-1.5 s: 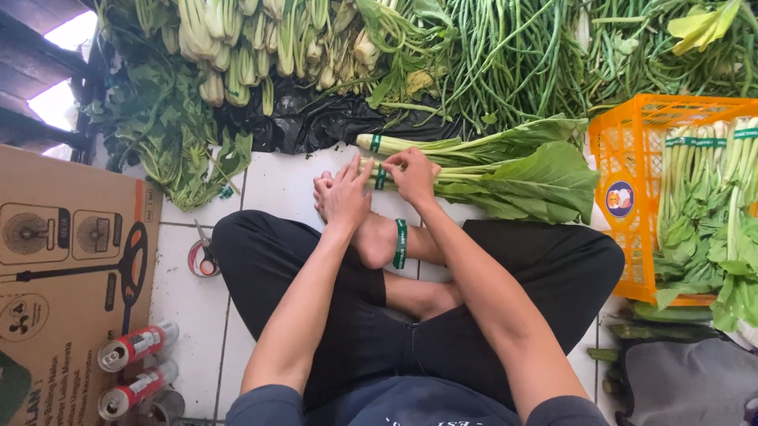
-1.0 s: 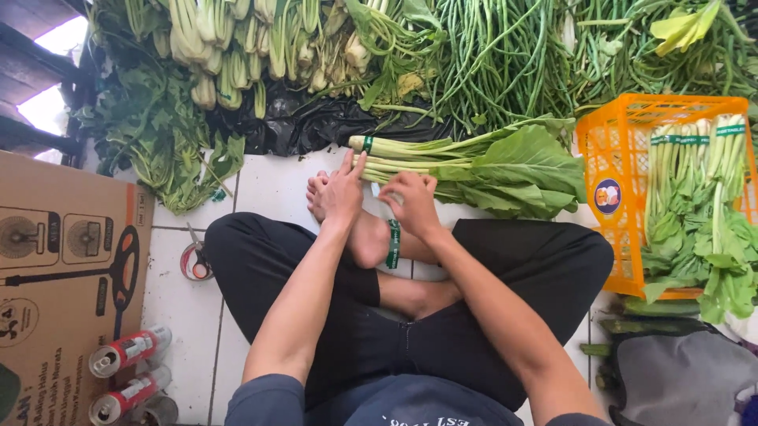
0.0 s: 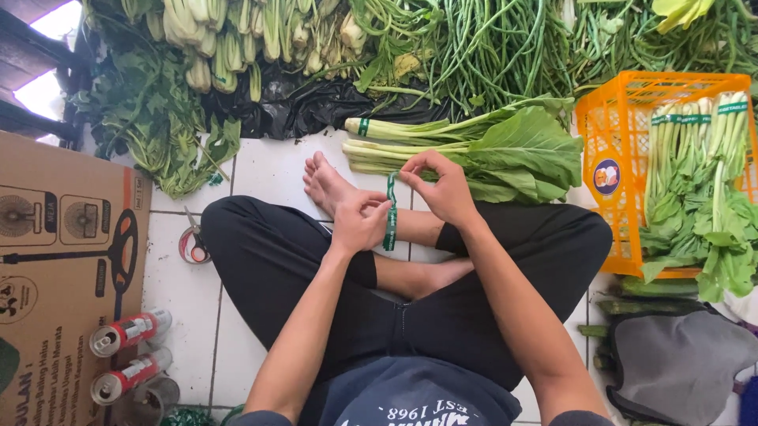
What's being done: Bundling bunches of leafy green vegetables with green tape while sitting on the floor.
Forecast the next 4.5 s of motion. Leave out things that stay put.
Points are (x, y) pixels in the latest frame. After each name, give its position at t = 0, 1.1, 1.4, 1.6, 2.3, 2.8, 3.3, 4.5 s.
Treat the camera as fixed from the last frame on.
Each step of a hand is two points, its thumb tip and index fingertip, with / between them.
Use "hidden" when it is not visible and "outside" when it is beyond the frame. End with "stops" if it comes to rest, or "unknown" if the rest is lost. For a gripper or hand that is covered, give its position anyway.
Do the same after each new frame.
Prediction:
strip of green printed tape: (391, 196) (393, 226) (391, 228) (391, 226) hidden hidden hidden hidden
strip of green printed tape: (364, 127) (364, 127) (364, 127) (364, 127) (365, 122) (364, 132) (363, 137) (366, 147)
left hand: (391, 206)/(387, 197) (391, 256)/(382, 256) (388, 258)/(379, 256) (386, 257)/(382, 258) (371, 227)/(369, 221) (336, 182)/(318, 161) (346, 139)/(334, 118) (353, 142)/(347, 127)
right hand: (399, 178)/(402, 171) (395, 206)/(397, 201) (397, 202)/(399, 198) (397, 201)/(398, 197) (384, 137)/(386, 121) (376, 145)/(387, 121) (375, 157)/(381, 134) (366, 153)/(370, 148)

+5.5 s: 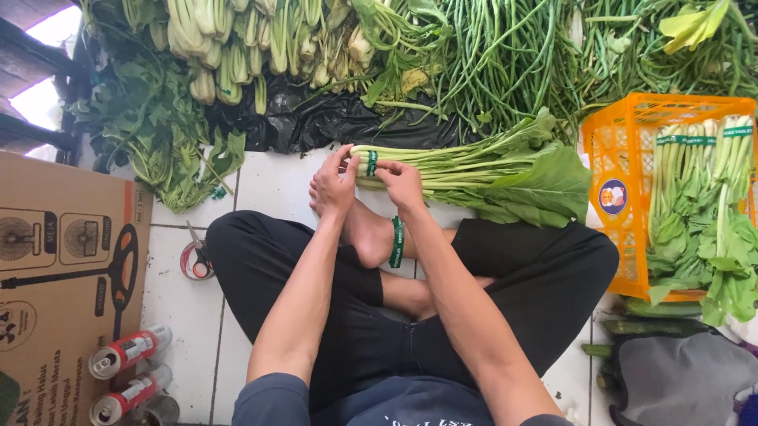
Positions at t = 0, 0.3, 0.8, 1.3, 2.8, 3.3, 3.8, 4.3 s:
slim bunch of mustard greens: (464, 159) (463, 158) (462, 155) (461, 154) (463, 151) (461, 152) (451, 150) (451, 150)
strip of green printed tape: (372, 162) (374, 158) (373, 162) (379, 161) (377, 160) (371, 173) (380, 185) (393, 195)
left hand: (358, 157)/(353, 145) (360, 158)/(355, 145) (357, 156)/(350, 142) (360, 158)/(350, 140) (365, 162)/(351, 138) (362, 152)/(350, 139) (356, 157)/(349, 147) (384, 219)/(384, 218)
right hand: (374, 172)/(376, 164) (371, 163)/(375, 164) (370, 171)/(377, 168) (379, 163)/(381, 162) (387, 153)/(390, 155) (372, 180)/(378, 180) (397, 185)/(400, 180) (411, 184)/(413, 176)

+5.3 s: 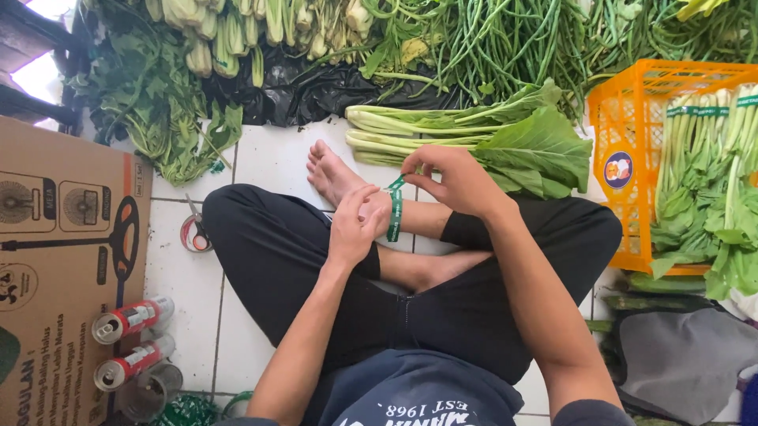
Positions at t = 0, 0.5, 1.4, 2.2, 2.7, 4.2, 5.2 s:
bunch of broad-leaved mustard greens: (476, 147) (476, 147) (476, 147) (476, 147) (476, 147) (498, 134) hidden
slim bunch of mustard greens: (456, 120) (456, 120) (456, 120) (456, 120) (456, 120) (476, 111) hidden
strip of green printed tape: (394, 185) (397, 186) (399, 213) (394, 217) hidden hidden hidden
left hand: (384, 208)/(378, 185) (389, 203)/(372, 178) (398, 244)/(399, 244) (398, 250)/(397, 247) (393, 198)/(393, 194) (399, 130)/(411, 107) unknown
right hand: (407, 179)/(409, 175) (412, 180)/(411, 175) (400, 189)/(400, 185) (399, 189)/(399, 186) (410, 172)/(412, 173) (416, 181)/(416, 167) (435, 186)/(430, 181)

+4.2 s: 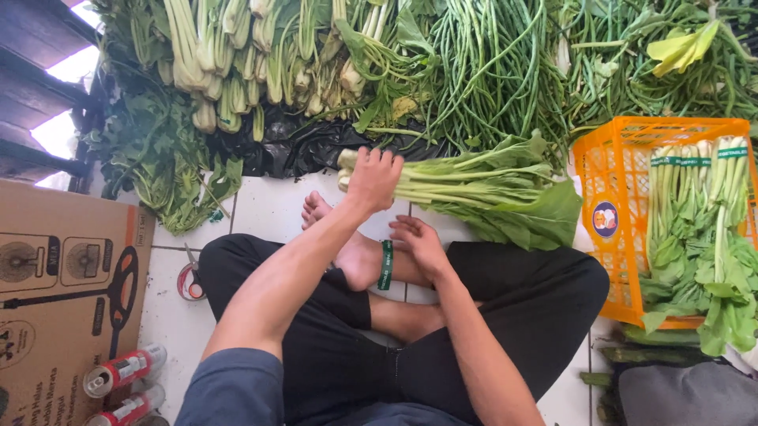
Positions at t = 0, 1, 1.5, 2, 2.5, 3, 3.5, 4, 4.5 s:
bunch of broad-leaved mustard greens: (464, 198) hidden hidden outside outside outside stops
slim bunch of mustard greens: (450, 169) hidden hidden outside outside outside stops
bunch of thin-stemmed leafy greens: (726, 231) (726, 231) (726, 231) (726, 231) (726, 231) (726, 231) (726, 231) (749, 246) (757, 267)
right hand: (397, 233)/(399, 217) (415, 239)/(410, 234) (416, 239)/(412, 234) (418, 241)/(414, 236) (418, 239)/(416, 237) (416, 240)/(415, 239) (535, 218)/(535, 201) (728, 162)/outside (699, 147)/(736, 130)

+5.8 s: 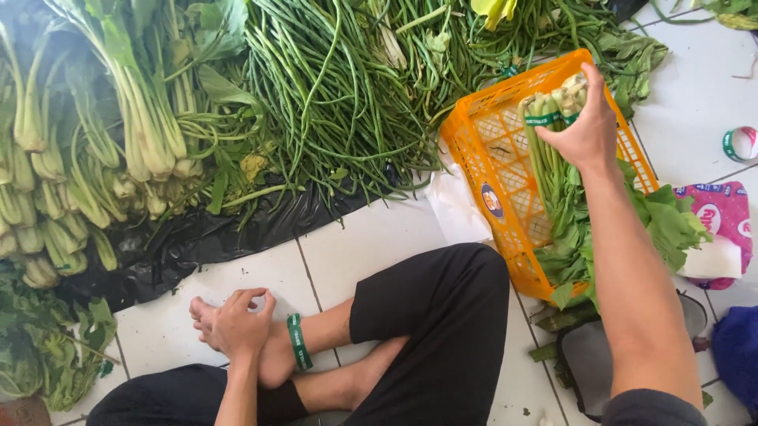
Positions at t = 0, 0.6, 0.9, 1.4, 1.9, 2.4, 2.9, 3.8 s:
bunch of thin-stemmed leafy greens: (622, 195) (619, 208) (610, 207) (651, 147) (529, 179) (324, 234) (345, 233) (327, 279)
bunch of thin-stemmed leafy greens: (557, 178) (557, 198) (553, 198) (621, 126) (532, 144) (389, 173) (346, 199) (338, 204)
strip of green printed tape: hidden hidden hidden hidden hidden hidden (266, 270) (242, 307)
left hand: (263, 295)/(264, 296) (262, 295)/(262, 293) (260, 295)/(261, 293) (256, 299)/(260, 299) (257, 299)/(259, 298) (251, 294)/(251, 293) (248, 291)/(244, 291) outside
right hand: (537, 123)/(582, 62) (519, 139)/(534, 108) (515, 143)/(529, 116) (654, 62)/(649, 57) unknown

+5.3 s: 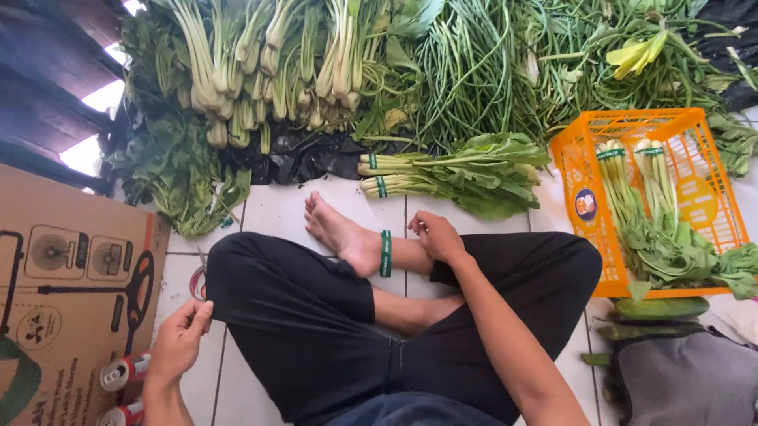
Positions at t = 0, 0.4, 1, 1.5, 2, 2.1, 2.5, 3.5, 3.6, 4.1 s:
strip of green printed tape: (381, 186) (381, 186) (383, 185) (383, 190) (382, 190) (382, 190) (377, 185) (383, 201) stops
left hand: (208, 306)/(210, 326) (266, 253)/(264, 264) (373, 211)/(364, 184) (373, 210)/(367, 188) (373, 208)/(372, 181) (373, 206)/(374, 186) (372, 203)/(373, 188) (371, 193)/(370, 187) (372, 194)/(371, 187) (371, 200)/(373, 187)
right hand: (422, 233)/(414, 232) (394, 205)/(397, 198) (385, 202)/(388, 184) (386, 199)/(393, 195) (384, 195)/(388, 194) (383, 194)/(387, 192) (381, 193)/(385, 191) (389, 214)/(390, 202) (389, 216)/(389, 203) (389, 217)/(395, 197)

